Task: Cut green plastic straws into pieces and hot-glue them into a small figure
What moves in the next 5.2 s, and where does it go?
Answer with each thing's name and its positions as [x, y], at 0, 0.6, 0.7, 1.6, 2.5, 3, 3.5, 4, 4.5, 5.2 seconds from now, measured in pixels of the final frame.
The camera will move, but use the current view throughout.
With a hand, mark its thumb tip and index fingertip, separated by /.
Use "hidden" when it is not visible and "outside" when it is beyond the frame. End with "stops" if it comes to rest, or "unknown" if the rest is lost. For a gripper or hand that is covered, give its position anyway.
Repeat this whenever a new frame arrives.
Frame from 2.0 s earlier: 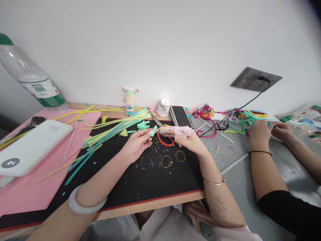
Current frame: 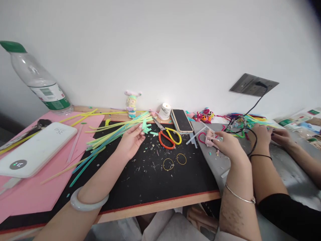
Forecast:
small mint green craft figure: [144, 125] [144, 126] [146, 125] [152, 132] [153, 134] [153, 135] [151, 129] [147, 128] stops
left hand: [143, 127]/[143, 123] [144, 127]/[143, 124] [146, 128]/[144, 124] [152, 133]/[153, 129] [154, 134]/[155, 131] [154, 134]/[155, 131] [150, 132]/[150, 129] [146, 130]/[146, 126] stops
right hand: [214, 140]/[213, 135] [155, 134]/[153, 133] [157, 132]/[155, 131] [158, 129]/[160, 129] [157, 130]/[161, 131] [157, 130]/[162, 131] [174, 121]/[170, 123] [175, 124]/[173, 126] [183, 122]/[176, 122] [185, 123]/[179, 123]

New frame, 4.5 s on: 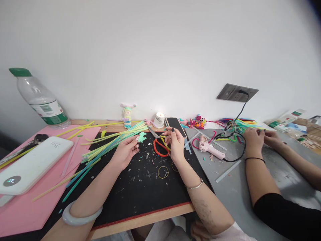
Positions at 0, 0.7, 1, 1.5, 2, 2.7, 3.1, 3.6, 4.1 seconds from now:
small mint green craft figure: [141, 137] [141, 137] [141, 137] [141, 137] [141, 137] [148, 143] [150, 149] stops
short green straw piece: hidden hidden hidden hidden hidden [154, 138] [154, 145] stops
left hand: [140, 140]/[140, 136] [140, 140]/[140, 137] [140, 139]/[140, 136] [140, 139]/[140, 136] [141, 140]/[140, 136] [147, 145]/[149, 142] [150, 149]/[151, 147] [150, 149]/[151, 147] [150, 146]/[151, 145]
right hand: [173, 130]/[168, 129] [176, 130]/[171, 131] [177, 130]/[177, 131] [180, 126]/[177, 131] [177, 127]/[176, 130] [156, 142]/[153, 139] [154, 148]/[153, 144] stops

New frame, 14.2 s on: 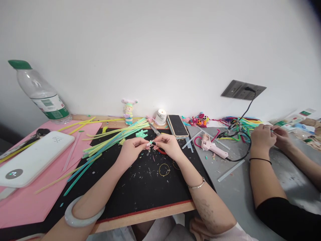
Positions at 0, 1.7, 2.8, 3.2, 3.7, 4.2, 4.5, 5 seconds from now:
pink hot glue gun: [210, 146] [208, 137] [195, 125] [190, 131] [184, 140] [185, 141] [185, 140] [188, 146]
small mint green craft figure: [151, 143] [145, 137] [146, 139] [146, 138] [172, 133] [176, 136] [176, 132] [178, 113]
bent magenta pipe cleaner: [197, 143] [197, 143] [186, 113] [180, 122] [179, 134] [183, 131] [182, 131] [182, 116]
left hand: [150, 144]/[150, 144] [147, 140]/[146, 134] [147, 138]/[147, 134] [146, 137]/[147, 133] [172, 132]/[176, 127] [178, 135]/[181, 132] [178, 131]/[180, 128] [178, 113]/[179, 110]
right hand: [154, 143]/[154, 142] [207, 143]/[211, 138] [190, 129]/[190, 134] [188, 137]/[190, 142] [184, 147]/[185, 149] [184, 148]/[185, 150] [184, 148]/[185, 150] [189, 154]/[180, 151]

